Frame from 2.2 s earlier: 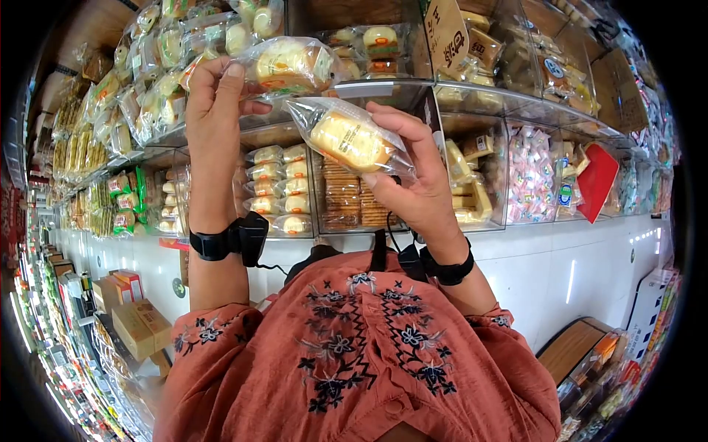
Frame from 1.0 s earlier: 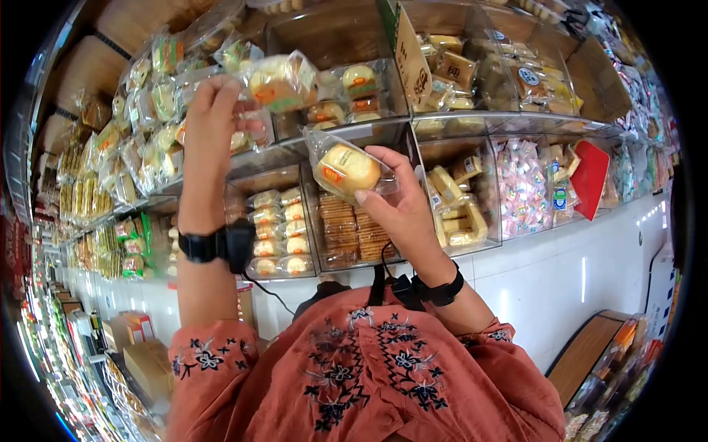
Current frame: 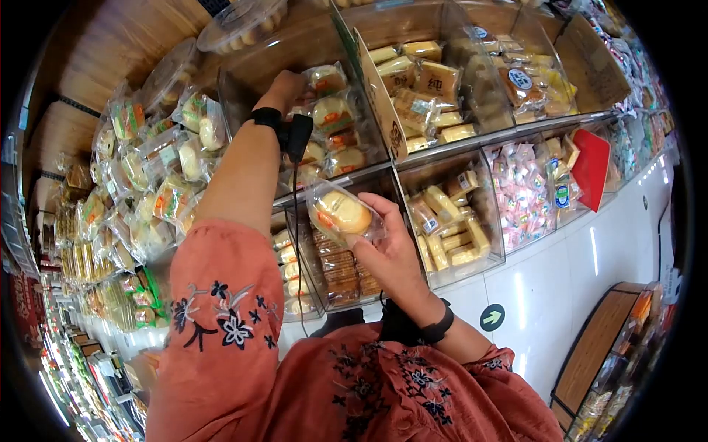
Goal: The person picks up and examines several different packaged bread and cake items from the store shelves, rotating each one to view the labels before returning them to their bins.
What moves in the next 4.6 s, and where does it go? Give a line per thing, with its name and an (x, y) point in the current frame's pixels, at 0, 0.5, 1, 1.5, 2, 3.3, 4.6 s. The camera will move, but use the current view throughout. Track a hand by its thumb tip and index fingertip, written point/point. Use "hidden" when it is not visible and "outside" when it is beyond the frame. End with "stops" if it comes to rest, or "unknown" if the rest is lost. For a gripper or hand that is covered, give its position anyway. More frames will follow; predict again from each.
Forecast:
wrapped bread bun with orange and green label: (341, 213) (342, 207) (344, 205) (330, 214) (302, 205) (327, 123) (300, 149)
left hand: (309, 75)/(311, 83) (327, 130)/(316, 105) (327, 107)/(319, 86) (305, 114)/(293, 107) (259, 204)/(280, 190) (338, 126)/(329, 112) (138, 109)/(111, 98)
right hand: (349, 240)/(360, 200) (352, 232)/(366, 190) (364, 220)/(363, 194) (360, 221)/(351, 202) (315, 254)/(332, 201) (346, 268)/(344, 233) (258, 286)/(259, 261)

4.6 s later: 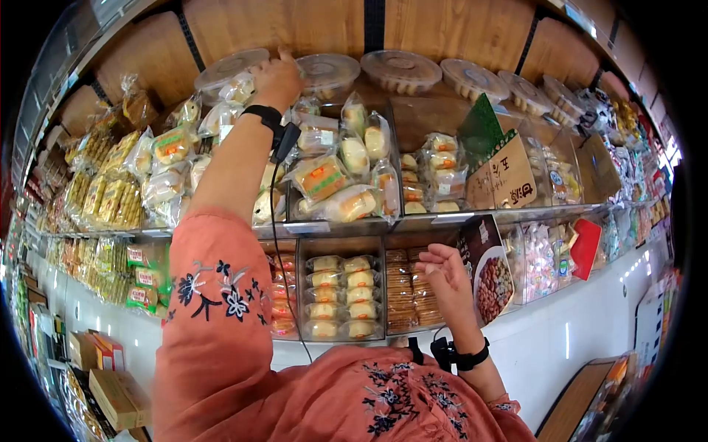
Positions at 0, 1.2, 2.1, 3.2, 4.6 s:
wrapped bread bun with orange and green label: hidden (348, 204) (328, 235) (388, 238) (433, 238)
left hand: (306, 82)/(282, 52) (307, 199)/(306, 170) (297, 251)/(297, 214) (351, 257)/(345, 219) (394, 258)/(398, 233)
right hand: (429, 268)/(430, 249) (391, 209)/(363, 209) (354, 263)/(366, 213) (419, 259)/(428, 213) (459, 242)/(464, 192)

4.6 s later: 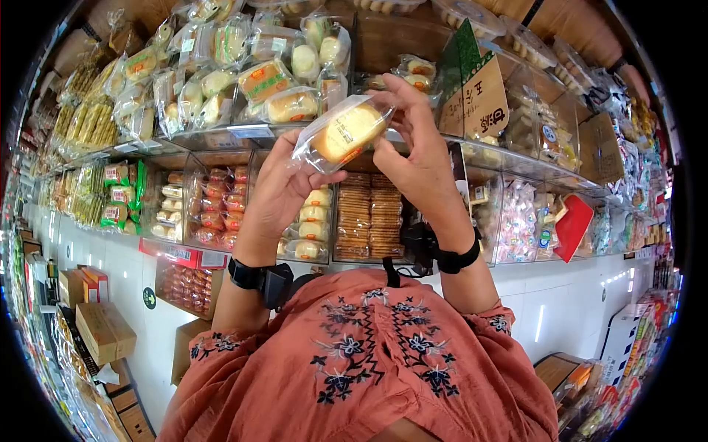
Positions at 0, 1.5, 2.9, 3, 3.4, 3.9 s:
wrapped bread bun with orange and green label: (347, 131) (371, 144) (395, 141) (395, 139) (384, 144) (387, 151)
left hand: (299, 150)/(314, 127) (331, 160)/(337, 140) (349, 139)/(354, 131) (347, 133)/(355, 127) (342, 103)/(360, 96) (355, 104)/(369, 101)
right hand: (380, 140)/(387, 80) (402, 144)/(405, 87) (428, 154)/(436, 107) (430, 157)/(436, 113) (412, 184)/(428, 158) (406, 198)/(425, 173)

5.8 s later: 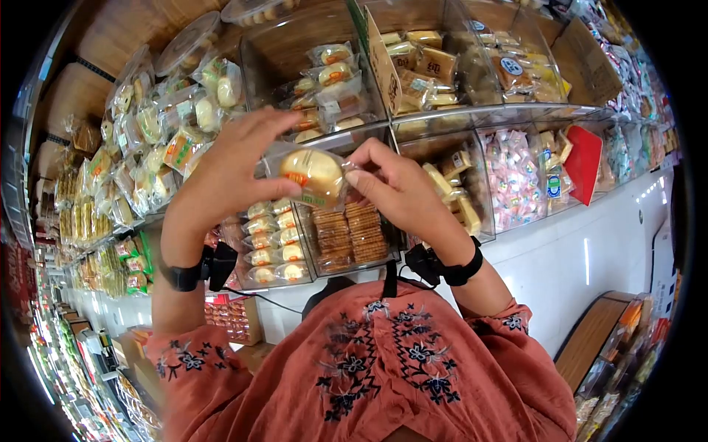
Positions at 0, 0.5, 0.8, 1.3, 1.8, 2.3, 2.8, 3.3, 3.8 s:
wrapped bread bun with orange and green label: (311, 175) (318, 176) (330, 187) (341, 182) (336, 183) (340, 181) (337, 183) (339, 184) (337, 177)
left hand: (295, 191)/(292, 117) (310, 97)/(305, 71) (355, 89)/(346, 81) (347, 79)/(345, 84) (336, 105)/(315, 114) (353, 110)/(335, 117) (364, 108)/(349, 115) (331, 98)/(341, 77) (342, 86)/(339, 67)
right hand: (353, 176)/(354, 174) (356, 174)/(358, 171) (367, 185)/(370, 180) (378, 180)/(379, 177) (371, 179)/(372, 176) (374, 178)/(376, 177) (370, 178)/(372, 177) (375, 183)/(375, 180) (375, 174)/(374, 172)

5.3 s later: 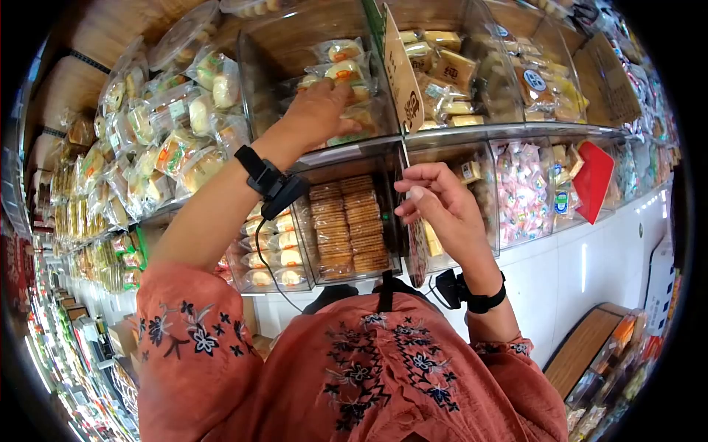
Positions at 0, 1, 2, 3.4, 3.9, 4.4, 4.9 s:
wrapped bread bun with orange and green label: (177, 152) (177, 152) (174, 153) (137, 234) (139, 238) stops
left hand: (354, 127)/(348, 96) (148, 149)/(147, 138) (163, 168)/(161, 147) (142, 253)/(124, 229) (137, 253)/(130, 228) (138, 255)/(132, 229) (137, 262)/(125, 233)
right hand: (417, 190)/(407, 176) (308, 245)/(306, 227) (225, 245)/(229, 233) (122, 221)/(129, 214) (123, 224)/(129, 218) (126, 225)/(132, 221) (131, 223)/(138, 221)

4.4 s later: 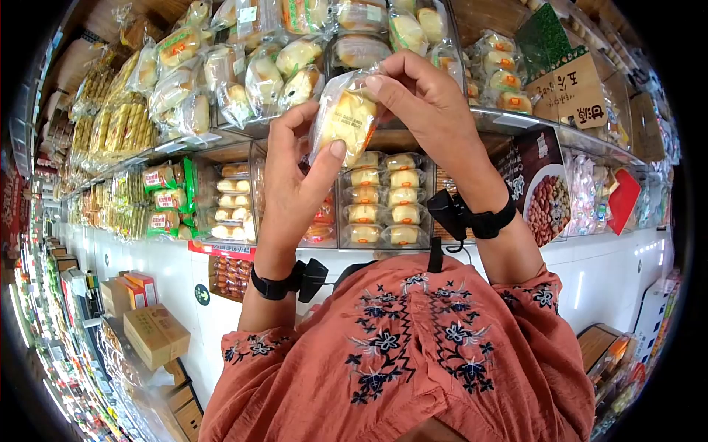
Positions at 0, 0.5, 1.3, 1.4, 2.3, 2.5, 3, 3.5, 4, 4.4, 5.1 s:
wrapped bread bun with orange and green label: (346, 122) (340, 125) (301, 141) (302, 140) (308, 136) (322, 128) (496, 86) (539, 83) (532, 52) (488, 30) (472, 38)
left hand: (337, 144)/(314, 108) (328, 155)/(291, 110) (259, 116)/(271, 106) (264, 115)/(275, 106) (271, 106)/(284, 100) (286, 104)/(293, 93) (477, 73)/(467, 32) (538, 85)/(531, 61) (534, 62)/(520, 42) (475, 27)/(474, 9) (462, 33)/(457, 27)
right hand: (373, 83)/(369, 85) (377, 85)/(374, 91) (342, 170)/(346, 175) (342, 172)/(344, 177) (339, 164)/(330, 163) (355, 158)/(342, 152) (543, 93)/(530, 109) (572, 89)/(562, 101) (574, 103)/(561, 99) (561, 120)/(549, 117) (547, 132)/(538, 128)

